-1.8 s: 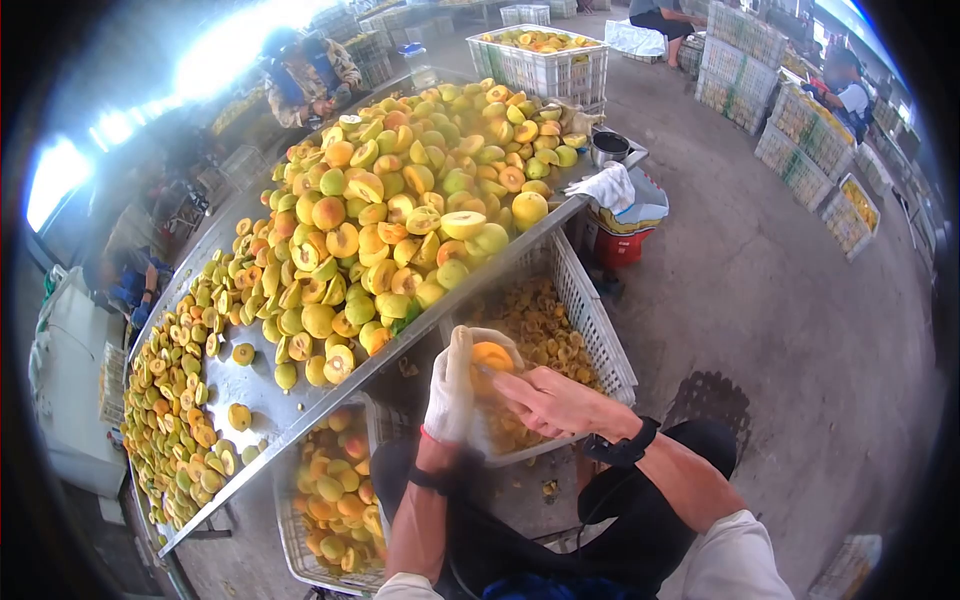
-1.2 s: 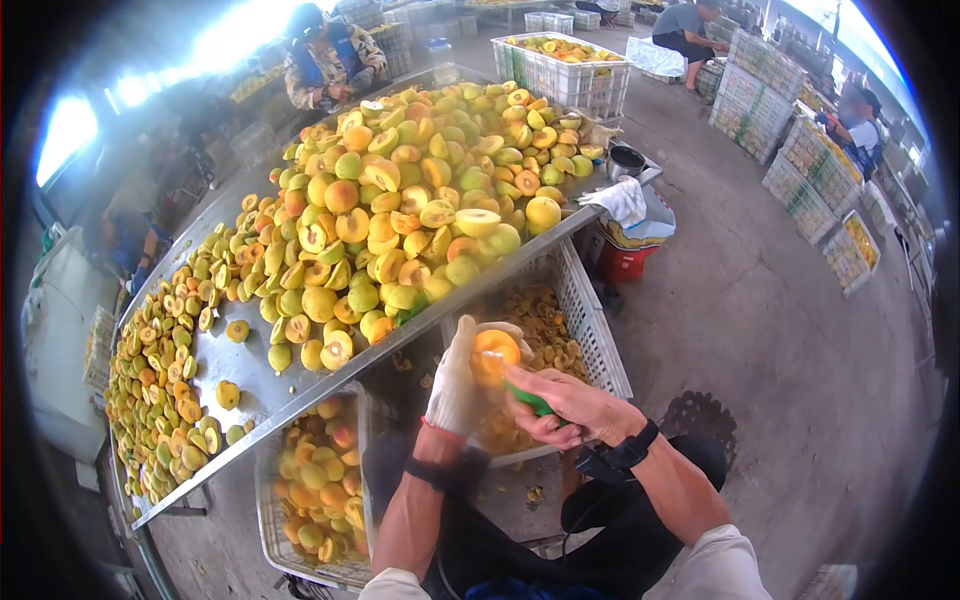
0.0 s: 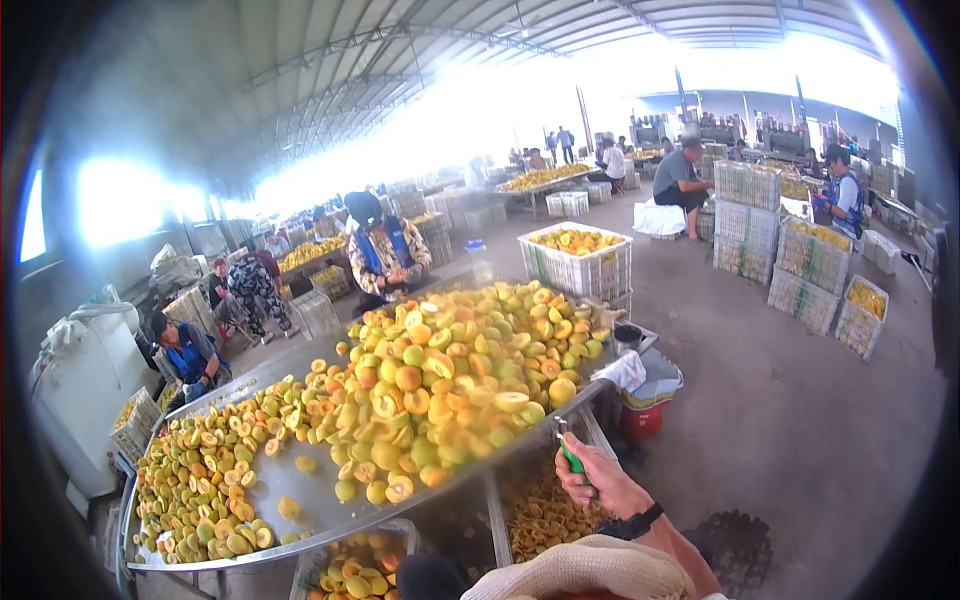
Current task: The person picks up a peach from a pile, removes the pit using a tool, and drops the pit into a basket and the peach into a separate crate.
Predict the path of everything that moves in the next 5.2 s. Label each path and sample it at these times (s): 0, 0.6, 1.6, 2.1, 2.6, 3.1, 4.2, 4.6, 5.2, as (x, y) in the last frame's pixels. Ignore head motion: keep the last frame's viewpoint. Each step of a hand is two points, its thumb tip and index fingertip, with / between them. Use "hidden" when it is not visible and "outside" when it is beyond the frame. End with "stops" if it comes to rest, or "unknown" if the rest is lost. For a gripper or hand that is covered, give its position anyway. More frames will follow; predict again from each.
green-handled pitting tool: (570, 451) (562, 457) (559, 459) (566, 454) (535, 464) (502, 474) (503, 486) (493, 478) (497, 498)
orange-yellow peach half: hidden hidden hidden hidden hidden hidden (386, 452) (465, 474) (483, 492)
right hand: (570, 435)/(566, 470) (560, 440)/(559, 473) (558, 440)/(553, 473) (563, 433)/(563, 465) (530, 446)/(536, 475) (499, 462)/(507, 489) (503, 493)/(520, 501) (498, 491)/(511, 492) (500, 507)/(518, 503)

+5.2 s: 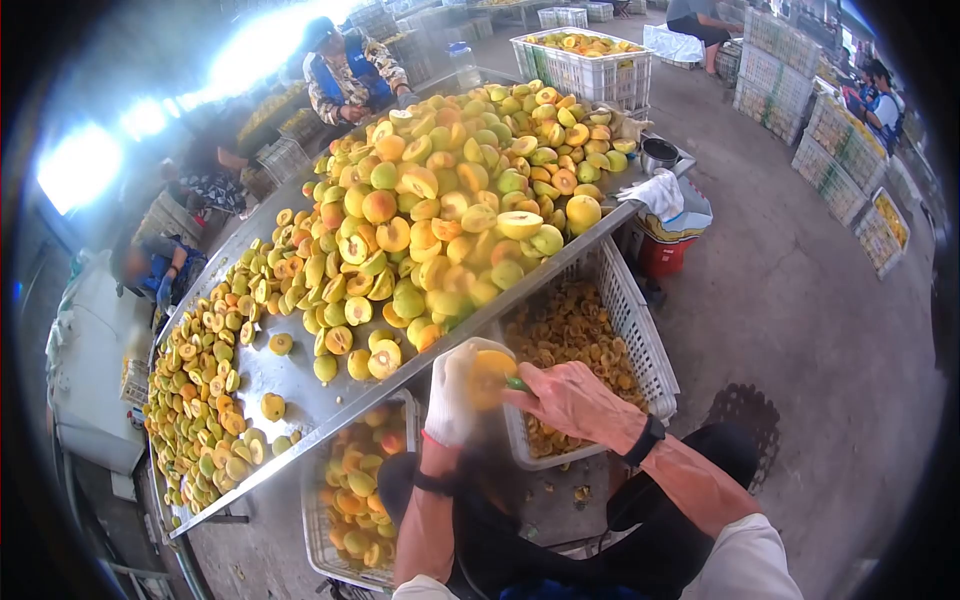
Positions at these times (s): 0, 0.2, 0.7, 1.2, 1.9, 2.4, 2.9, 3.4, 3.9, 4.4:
green-handled pitting tool: (511, 381) (517, 379) (525, 384) (535, 384) (590, 349) (553, 356) (502, 379) (516, 338) (519, 333) (511, 358)
orange-yellow peach half: (492, 375) (491, 372) (513, 364) (532, 354) (348, 396) (322, 459) hidden hidden hidden hidden
yellow peach half: hidden hidden hidden hidden hidden hidden hidden hidden (413, 269) (486, 340)
left hand: (464, 344)/(500, 343) (448, 336)/(497, 328) (472, 340)/(511, 338) (481, 321)/(534, 318) (297, 405)/(324, 362) (325, 469)/(314, 466) (355, 330)/(353, 320) (405, 240)/(371, 212) (423, 270)/(413, 257) (444, 323)/(483, 303)
right hand: (516, 394)/(540, 387) (513, 398)/(527, 390) (525, 392)/(526, 396) (529, 390)/(536, 434) (584, 351)/(596, 360) (543, 365)/(563, 368) (497, 390)/(532, 385) (511, 347)/(543, 347) (517, 346)/(547, 353) (503, 376)/(520, 372)

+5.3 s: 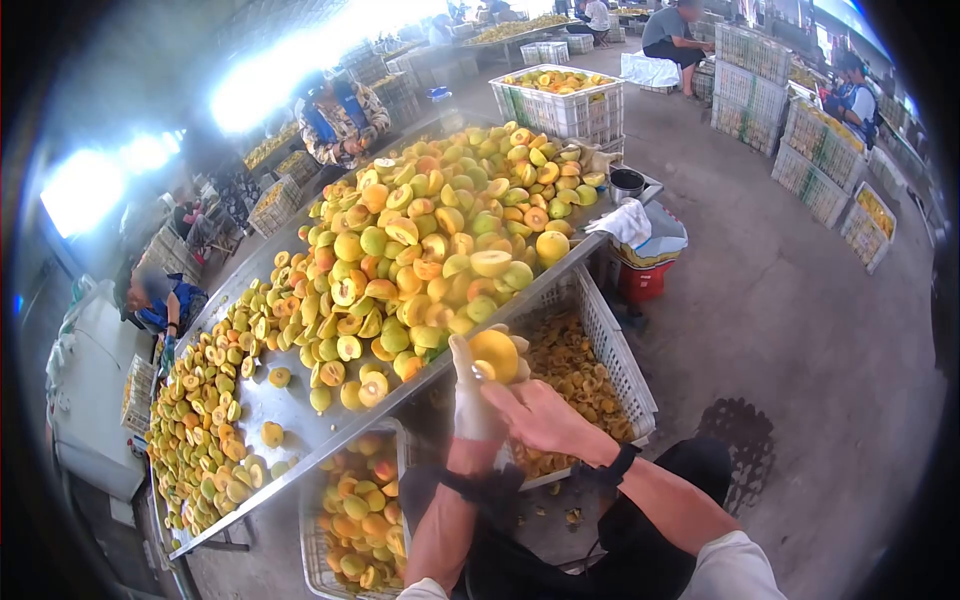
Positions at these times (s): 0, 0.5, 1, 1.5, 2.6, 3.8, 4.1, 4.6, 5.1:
green-handled pitting tool: (492, 381) (414, 441) (375, 526) (374, 566) (371, 472) (494, 373) (484, 374) (501, 383) (516, 396)
yellow peach half: (492, 355) (372, 403) (366, 504) (367, 549) hidden hidden hidden hidden hidden
yellow peach half: hidden hidden hidden hidden hidden (388, 312) (451, 359) (472, 367) (500, 373)
peach pit: hidden (391, 441) (361, 530) (365, 572) hidden hidden hidden hidden hidden
left hand: (454, 338)/(501, 331) (335, 400)/(382, 383) (343, 507)/(366, 492) (345, 552)/(365, 535) (353, 541)/(321, 537) (382, 314)/(381, 309) (440, 363)/(453, 343) (427, 359)/(466, 340) (453, 347)/(499, 348)
right hand: (487, 389)/(503, 415) (410, 458)/(431, 438) (374, 535)/(392, 517) (378, 578)/(382, 552) (378, 490)/(375, 473) (500, 389)/(512, 379) (486, 391)/(506, 384) (495, 395)/(511, 389) (509, 409)/(519, 403)

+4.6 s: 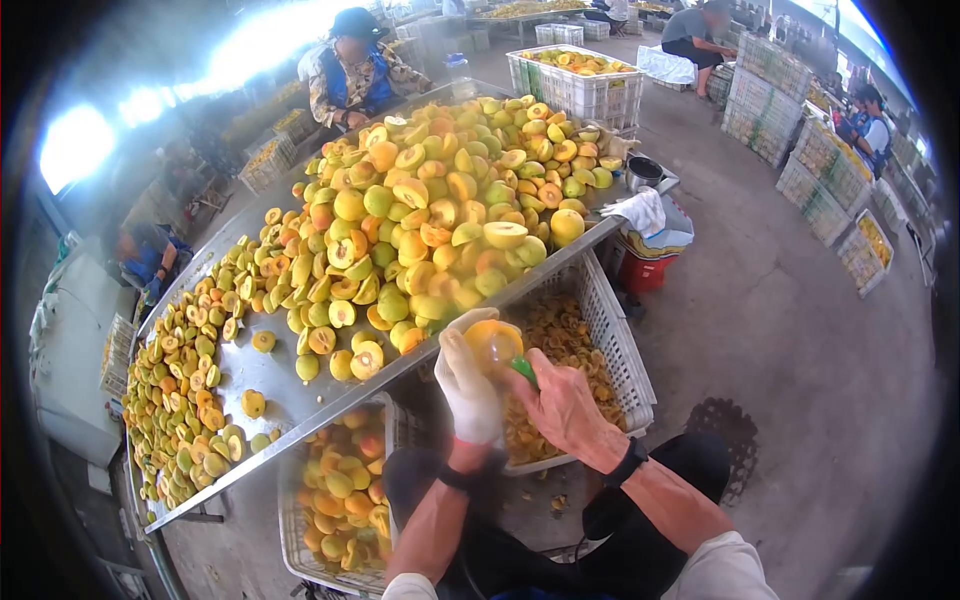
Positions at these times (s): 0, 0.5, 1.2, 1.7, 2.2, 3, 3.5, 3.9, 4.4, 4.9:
green-handled pitting tool: (519, 364) (535, 380) (544, 384) (568, 381) (571, 353) (520, 366) (534, 349) (553, 366) (513, 378) (500, 396)
yellow peach half: (492, 345) (525, 354) (541, 355) (504, 323) (351, 446) hidden hidden hidden hidden hidden
yellow peach half: hidden hidden hidden hidden hidden hidden (412, 269) (438, 317) (484, 362) (492, 370)
peach pit: hidden hidden hidden (564, 360) (550, 333) (500, 356) (516, 332) hidden hidden hidden
left hand: (444, 333)/(485, 316) (478, 323)/(523, 326) (498, 314)/(553, 328) (457, 310)/(497, 298) (313, 444)/(335, 424) (351, 333)/(348, 322) (412, 274)/(397, 257) (429, 317)/(428, 300) (458, 352)/(482, 330) (453, 341)/(493, 345)
right hand: (512, 377)/(529, 372) (529, 394)/(535, 387) (544, 385)/(567, 424) (558, 392)/(567, 396) (561, 361)/(587, 363) (518, 373)/(547, 372) (528, 361)/(552, 359) (551, 376)/(572, 377) (510, 396)/(527, 391) (490, 404)/(506, 421)

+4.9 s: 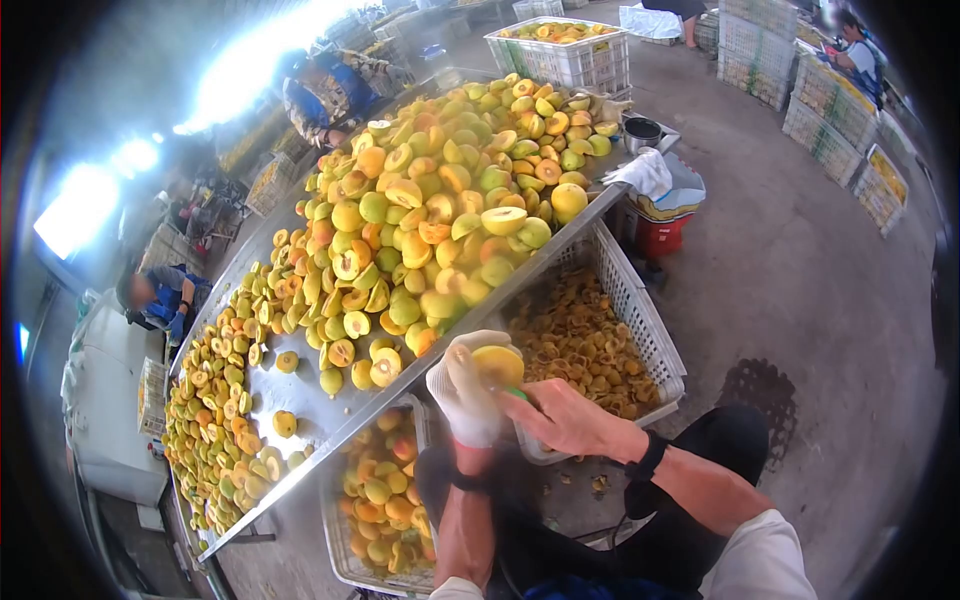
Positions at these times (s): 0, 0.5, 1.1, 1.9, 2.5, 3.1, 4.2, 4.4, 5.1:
green-handled pitting tool: (510, 391) (566, 370) (534, 378) (516, 347) (492, 375) (498, 379) (501, 384) (476, 400) (472, 419)
yellow peach half: (497, 367) (416, 375) hidden hidden hidden hidden hidden hidden hidden
small orange peach half: hidden hidden hidden (412, 334) (441, 355) (472, 364) (476, 379) (447, 389) (428, 412)
left hand: (450, 343)/(496, 340) (356, 379)/(399, 344) (350, 522)/(335, 519) (431, 331)/(417, 329) (405, 348)/(438, 325) (427, 345)/(478, 334) (430, 358)/(471, 350) (397, 371)/(442, 361) (402, 399)/(432, 387)
right hand: (499, 402)/(521, 416) (570, 338)/(571, 399) (527, 370)/(539, 413) (517, 355)/(532, 400) (490, 392)/(510, 394) (498, 389)/(517, 391) (494, 401)/(510, 402) (466, 415)/(481, 409) (465, 419)/(493, 455)

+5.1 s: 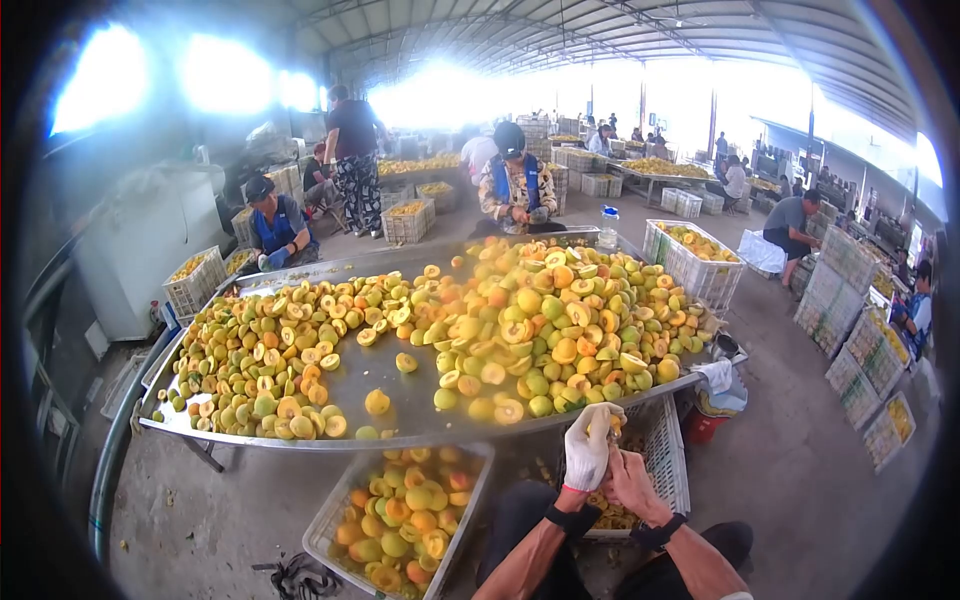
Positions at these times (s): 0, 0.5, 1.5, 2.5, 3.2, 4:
green-handled pitting tool: (614, 447) (626, 472) (618, 447) (619, 452) (643, 462) (669, 472)
small orange peach half: (614, 424) (622, 432) (619, 429) (631, 433) (616, 437) hidden
left hand: (608, 411)/(621, 413) (628, 419)/(637, 414) (603, 408)/(624, 419) (618, 409)/(635, 422) (604, 412)/(624, 423) (404, 532)/(398, 532)
right hand: (611, 445)/(610, 475) (630, 445)/(630, 480) (614, 455)/(616, 455) (617, 456)/(606, 458) (642, 460)/(646, 487) (661, 470)/(667, 476)

